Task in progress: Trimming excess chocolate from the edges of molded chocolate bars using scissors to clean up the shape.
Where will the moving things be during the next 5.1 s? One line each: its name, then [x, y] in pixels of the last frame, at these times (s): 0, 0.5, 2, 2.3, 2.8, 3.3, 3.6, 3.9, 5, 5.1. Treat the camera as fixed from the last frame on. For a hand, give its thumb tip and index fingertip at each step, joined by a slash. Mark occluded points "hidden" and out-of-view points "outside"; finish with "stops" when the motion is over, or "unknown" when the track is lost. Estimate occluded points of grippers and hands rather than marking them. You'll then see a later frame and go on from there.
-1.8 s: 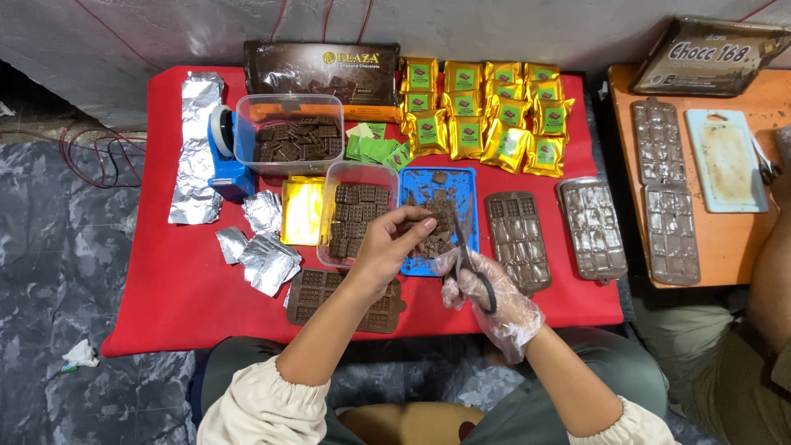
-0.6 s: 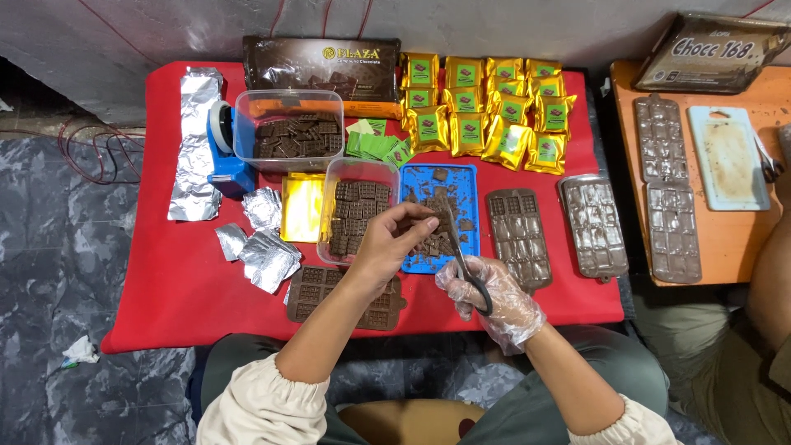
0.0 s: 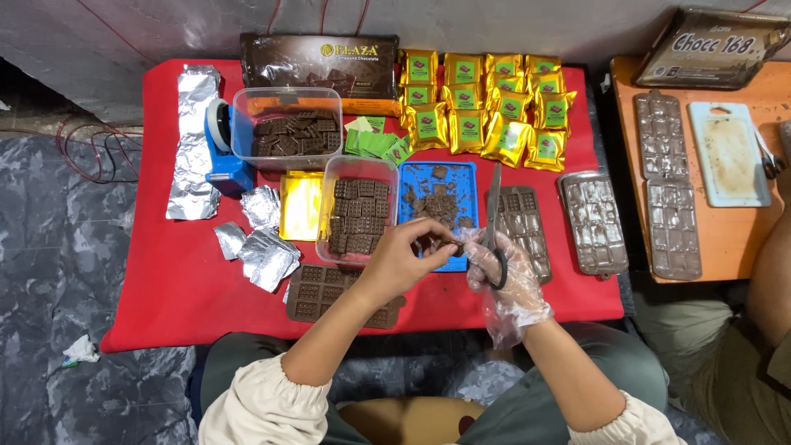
black-handled scissors: [491, 232] [488, 232] [456, 261] [456, 261] [463, 255] [493, 233] [491, 233] [477, 248] [458, 260] [458, 261]
small molded chocolate bar: [452, 244] [449, 237] [438, 217] [438, 217] [437, 218] [455, 242] [450, 238] [435, 217] stops
left hand: [452, 248]/[452, 238] [451, 243]/[449, 231] [433, 221]/[424, 216] [434, 222]/[425, 217] [435, 221]/[430, 213] [448, 244]/[448, 235] [447, 246]/[446, 234] [437, 224]/[434, 216] [431, 219]/[428, 217] [431, 220]/[428, 217]
right hand: [465, 245]/[468, 243] [461, 243]/[465, 241] [433, 278]/[438, 273] [433, 278]/[440, 273] [435, 267]/[443, 261] [467, 242]/[470, 242] [467, 240]/[468, 240] [453, 254]/[457, 254] [441, 276]/[445, 273] [442, 277]/[446, 276]

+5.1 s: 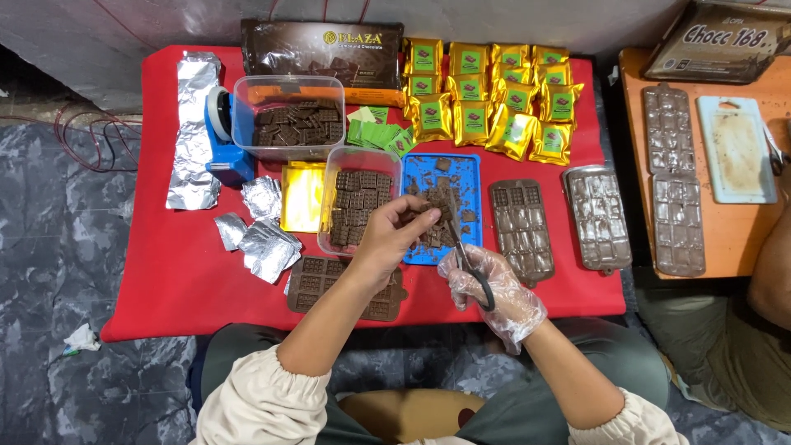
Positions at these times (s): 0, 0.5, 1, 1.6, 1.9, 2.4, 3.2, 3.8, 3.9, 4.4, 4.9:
black-handled scissors: [462, 256] [461, 255] [485, 233] [491, 228] [496, 229] [460, 256] [461, 255] [490, 230] [494, 230] [481, 242] [463, 257]
small molded chocolate bar: [440, 211] [440, 209] [459, 240] [455, 233] [459, 233] [438, 206] [441, 211] [454, 230] [456, 239] [435, 212] [442, 215]
left hand: [436, 214]/[432, 211] [436, 213]/[433, 210] [459, 248]/[459, 236] [451, 242]/[451, 229] [459, 249]/[455, 229] [435, 210]/[433, 201] [435, 214]/[432, 206] [452, 235]/[450, 224] [453, 243]/[455, 233] [437, 216]/[436, 206] [438, 218]/[437, 208]
right hand: [446, 272]/[450, 271] [440, 274]/[448, 271] [468, 242]/[471, 244] [469, 239]/[472, 236] [471, 236]/[475, 233] [439, 267]/[441, 256] [439, 273]/[442, 270] [468, 242]/[471, 237] [470, 239]/[474, 236] [464, 249]/[455, 242] [445, 271]/[439, 258]

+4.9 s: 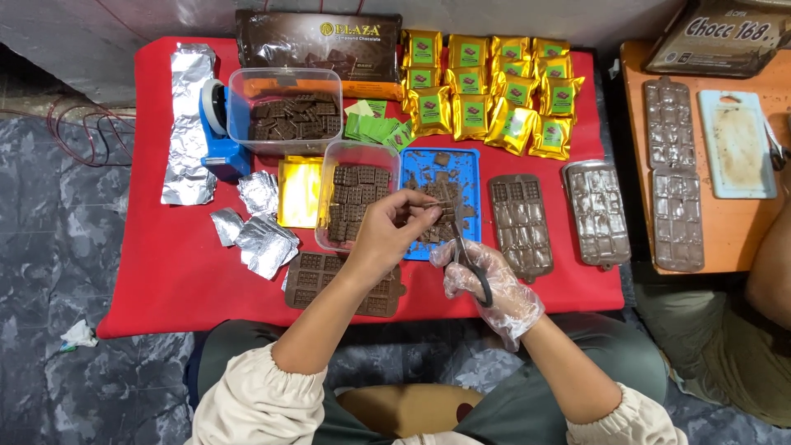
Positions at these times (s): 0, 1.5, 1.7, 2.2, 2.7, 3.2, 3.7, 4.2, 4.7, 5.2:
black-handled scissors: [462, 252] [489, 223] [491, 226] [496, 226] [488, 232] [460, 254] [459, 252] [459, 252] [459, 251] [474, 240]
small molded chocolate bar: [441, 210] [448, 224] [456, 231] [447, 222] [444, 216] stops
left hand: [437, 213]/[436, 202] [445, 221]/[445, 212] [455, 237]/[457, 225] [445, 225]/[444, 212] [445, 222]/[441, 212] [435, 210]/[430, 204] [438, 213]/[430, 209] [437, 214]/[429, 209] [438, 214]/[429, 211] [442, 219]/[436, 209]
right hand: [444, 266]/[438, 253] [470, 233]/[468, 233] [466, 234]/[469, 231] [469, 233]/[472, 226] [461, 239]/[463, 234] [441, 267]/[436, 261] [442, 265]/[441, 262] [441, 265]/[441, 262] [438, 270]/[444, 267] [451, 248]/[456, 244]

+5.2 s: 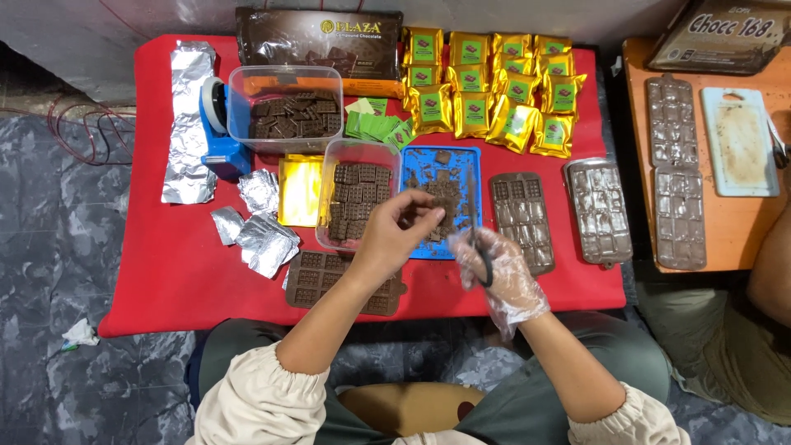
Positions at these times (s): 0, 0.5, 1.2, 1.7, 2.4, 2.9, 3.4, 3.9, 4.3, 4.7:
black-handled scissors: [475, 239] [497, 226] [462, 246] [462, 247] [462, 247] [465, 243] [499, 226] [464, 246] stops
small molded chocolate bar: [444, 210] [458, 226] [442, 200] [444, 203] [444, 204] [444, 204] [454, 229] [442, 202] stops
left hand: [443, 218]/[437, 208] [453, 235]/[449, 224] [436, 207]/[426, 199] [436, 212]/[426, 207] [436, 214]/[426, 209] [435, 209]/[428, 204] [457, 245]/[449, 223] [440, 213]/[431, 205] stops
right hand: [452, 247]/[457, 243] [471, 233]/[475, 228] [440, 259]/[442, 253] [438, 259]/[441, 257] [440, 263]/[444, 260] [441, 258]/[450, 256] [472, 232]/[478, 230] [440, 263]/[443, 251] [439, 266]/[438, 257] [440, 265]/[443, 260]

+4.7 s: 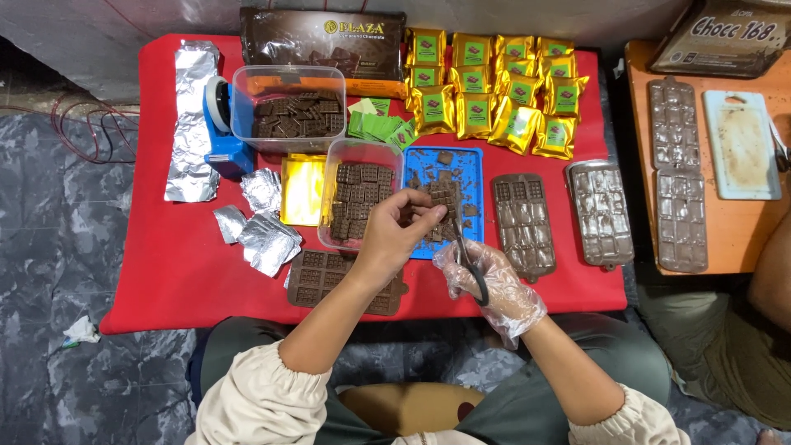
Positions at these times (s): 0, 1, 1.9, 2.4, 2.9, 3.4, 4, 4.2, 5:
black-handled scissors: [462, 248] [491, 226] [465, 247] [466, 248] [464, 246] [465, 247] [498, 226] stops
small molded chocolate bar: [445, 204] [456, 221] [443, 203] [445, 206] [444, 205] [445, 205] [463, 232] [464, 231] [458, 226]
left hand: [443, 214]/[434, 208] [452, 225]/[450, 213] [439, 210]/[436, 198] [438, 216]/[436, 203] [439, 213]/[436, 202] [439, 213]/[435, 202] [458, 239]/[461, 226] [457, 236]/[459, 223] [454, 228]/[453, 216]
right hand: [442, 265]/[445, 260] [467, 234]/[470, 231] [448, 265]/[448, 251] [443, 263]/[447, 255] [445, 263]/[450, 258] [440, 264]/[449, 261] [476, 235]/[478, 234] [481, 232]/[484, 237] [468, 235]/[470, 235]

